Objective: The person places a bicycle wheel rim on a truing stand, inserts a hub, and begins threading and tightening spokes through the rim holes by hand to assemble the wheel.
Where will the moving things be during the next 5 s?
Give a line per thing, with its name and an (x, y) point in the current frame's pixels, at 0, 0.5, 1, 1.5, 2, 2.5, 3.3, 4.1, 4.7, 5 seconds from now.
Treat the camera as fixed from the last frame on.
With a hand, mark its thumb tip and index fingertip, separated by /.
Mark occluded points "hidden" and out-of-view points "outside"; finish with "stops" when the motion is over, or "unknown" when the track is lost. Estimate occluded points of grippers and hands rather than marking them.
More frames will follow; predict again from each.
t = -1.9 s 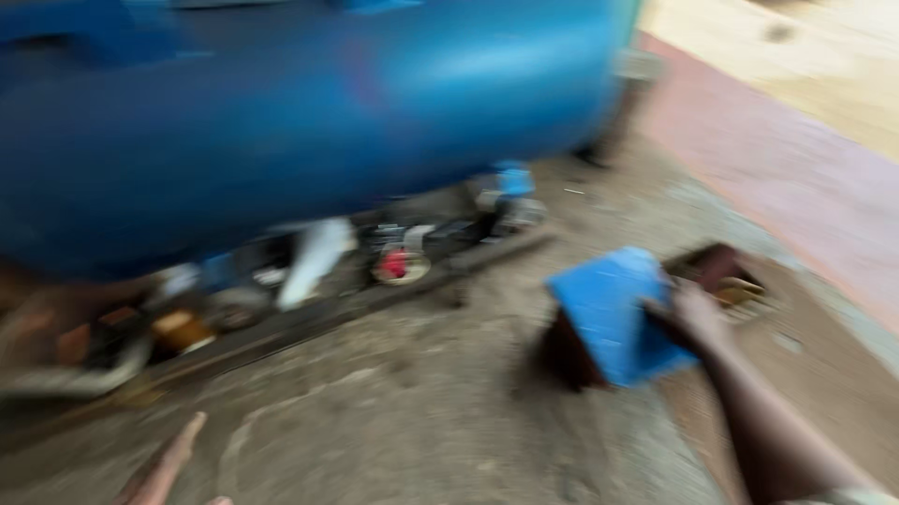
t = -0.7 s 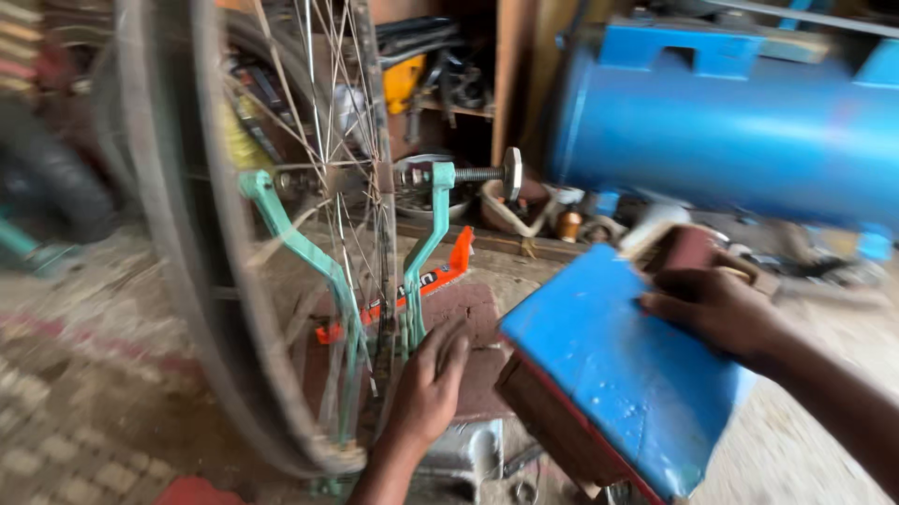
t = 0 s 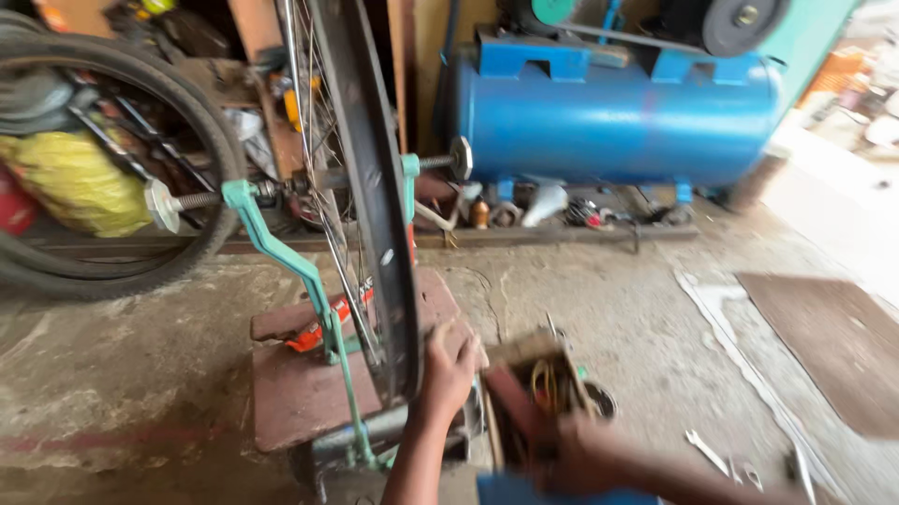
spoked bicycle wheel with black rim: (351, 180) (351, 180) (351, 180) (190, 173) (234, 166) (228, 157) (26, 368) stops
mint-green wheel truing stand: (362, 330) (362, 330) (362, 330) (362, 330) (362, 330) (362, 330) (362, 330) (362, 330) (327, 361) (315, 357)
left hand: (477, 333)/(456, 315) (418, 365)/(395, 336) (494, 387)/(452, 345) (207, 307)/outside (183, 254)/(87, 213) (242, 315)/(165, 260) (260, 446)/(246, 445) (241, 449)/(230, 457) (317, 438)/(312, 438) (314, 424)/(320, 417)
right hand: (542, 451)/(541, 426) (442, 443)/(442, 417) (417, 469)/(406, 440) (419, 443)/(409, 416) (370, 389)/(370, 351) (400, 396)/(397, 362) (387, 401)/(380, 398) (368, 429)/(365, 416) (398, 400)/(391, 396) (380, 398)/(379, 392)

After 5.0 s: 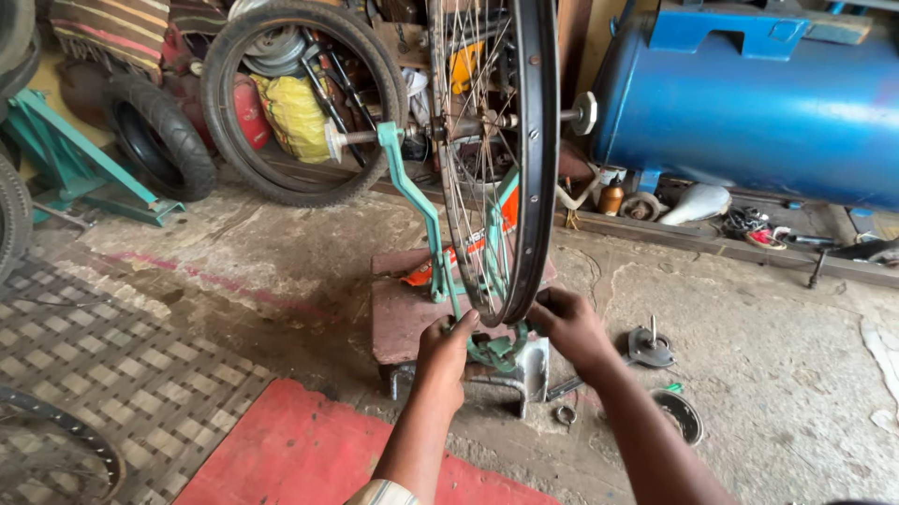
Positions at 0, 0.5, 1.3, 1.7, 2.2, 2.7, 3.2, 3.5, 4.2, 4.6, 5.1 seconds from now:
left hand: (475, 317)/(476, 319) (451, 307)/(451, 311) (472, 309)/(461, 311) (471, 311)/(461, 310) (473, 310)/(460, 308) (470, 308)/(456, 301) (467, 308)/(458, 300) (470, 309)/(460, 302) (471, 310)/(462, 308) stops
right hand: (527, 311)/(524, 311) (533, 295)/(523, 303) (520, 339)/(515, 321) (524, 342)/(522, 324) (519, 346)/(517, 321) (522, 286)/(519, 275) (510, 285)/(509, 288) (524, 270)/(517, 269) (514, 280)/(511, 266) (518, 283)/(514, 289) (518, 290)/(518, 269)

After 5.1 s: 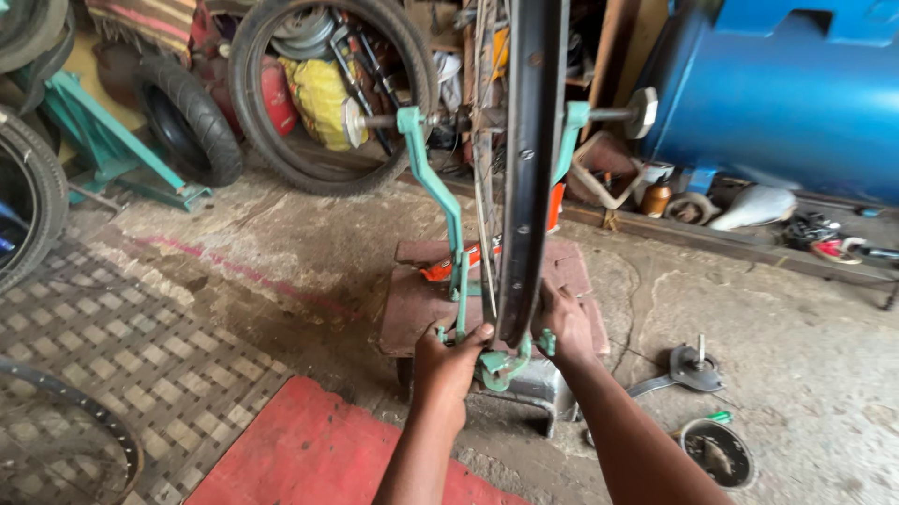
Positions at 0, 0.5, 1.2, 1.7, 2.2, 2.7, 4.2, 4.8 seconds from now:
spoked bicycle wheel with black rim: (517, 119) (543, 87) (543, 87) (543, 87) (543, 87) (543, 87) (543, 87) (530, 122)
mint-green wheel truing stand: (487, 289) (486, 283) (505, 268) (502, 258) (493, 253) (496, 251) (501, 283) (496, 294)
left hand: (491, 328)/(471, 327) (463, 301)/(449, 313) (376, 100)/(377, 87) (376, 56)/(380, 65) (375, 64)/(374, 72) (377, 76)/(373, 92) (375, 97)/(383, 121) (520, 65)/(508, 115)
right hand: (536, 302)/(536, 279) (657, 11)/(618, 52) (635, 110)/(636, 100) (642, 116)/(641, 82) (628, 104)/(629, 83) (620, 75)/(621, 75) (615, 123)/(613, 110) (595, 185)/(595, 175)

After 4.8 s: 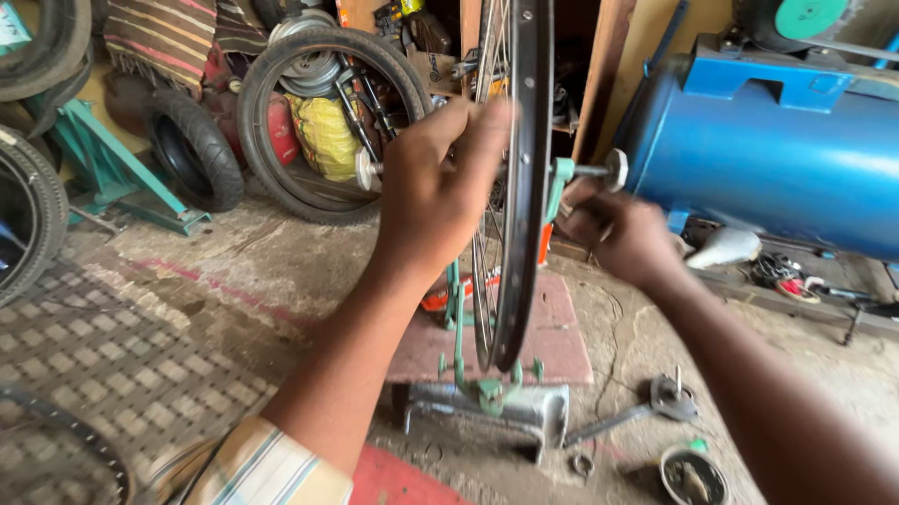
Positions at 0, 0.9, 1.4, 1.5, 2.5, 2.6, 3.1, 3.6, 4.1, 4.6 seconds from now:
spoked bicycle wheel with black rim: (513, 168) (510, 192) stops
small ring-shaped spoke wrench: (582, 464) (582, 464) (582, 464) (571, 467) (582, 305) (591, 304) (584, 315) stops
left hand: (502, 124)/(493, 162) (420, 353)/(419, 348) (449, 343)/(446, 344) (447, 337)/(443, 335) (444, 339)/(441, 334) (435, 338)/(425, 340) (438, 315)/(441, 312) (441, 318)/(440, 314) (446, 328)/(447, 322) (449, 322)/(450, 321)
right hand: (573, 222)/(574, 214) (584, 391)/(589, 374) outside/(574, 483) outside/(576, 491) (576, 284)/(576, 264) (581, 285)/(580, 266) (590, 297)/(581, 276) stops

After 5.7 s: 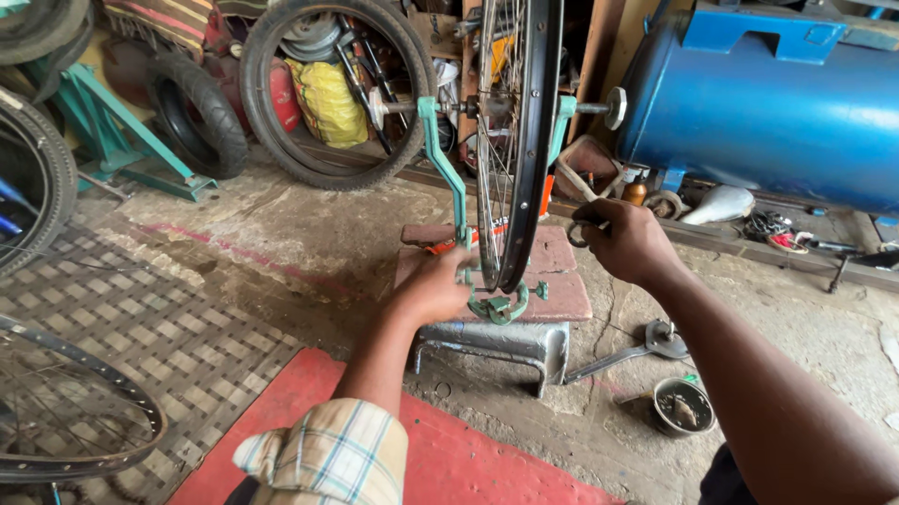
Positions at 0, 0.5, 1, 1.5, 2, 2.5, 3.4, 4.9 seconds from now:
left hand: (468, 287)/(480, 255) (459, 288)/(460, 270) (477, 218)/(475, 242) (491, 283)/(495, 270) (469, 281)/(486, 264) (500, 230)/(497, 247) (521, 256)/(499, 259) (483, 226)/(485, 244)

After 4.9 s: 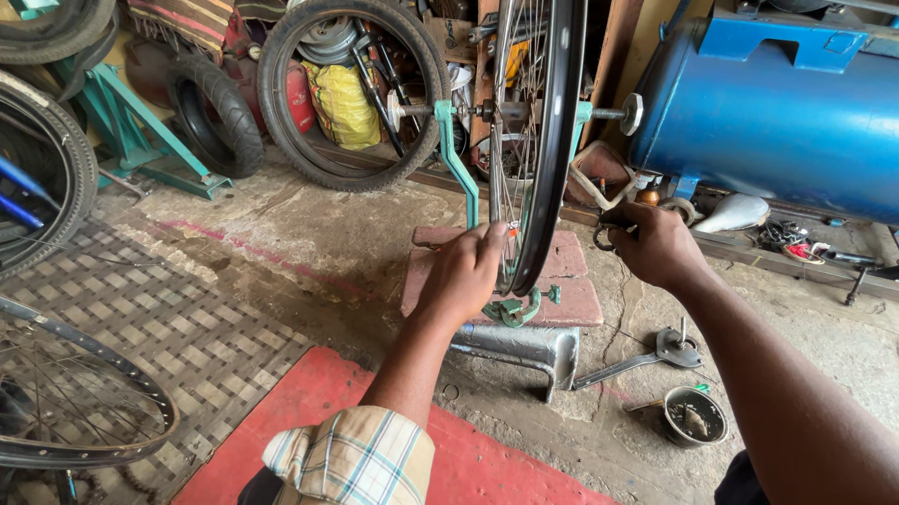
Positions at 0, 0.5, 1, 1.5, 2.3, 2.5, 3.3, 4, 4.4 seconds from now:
spoked bicycle wheel with black rim: (535, 112) (536, 112) (534, 109) (541, 109) (536, 108) (541, 110) (517, 107) stops
left hand: (499, 228)/(500, 246) (479, 244)/(477, 258) (537, 195)/(533, 197) (509, 282)/(516, 267) (528, 260)/(514, 263) (530, 263)/(517, 259) (481, 279)/(482, 267) (487, 280)/(489, 270) (485, 286)/(491, 272)
right hand: (615, 233)/(610, 219) (618, 235)/(612, 221) (617, 230)/(614, 215) (624, 231)/(618, 214) (625, 232)/(620, 216) (627, 230)/(624, 215) (573, 280)/(557, 274) (554, 306)/(546, 301) (555, 296)/(545, 290)

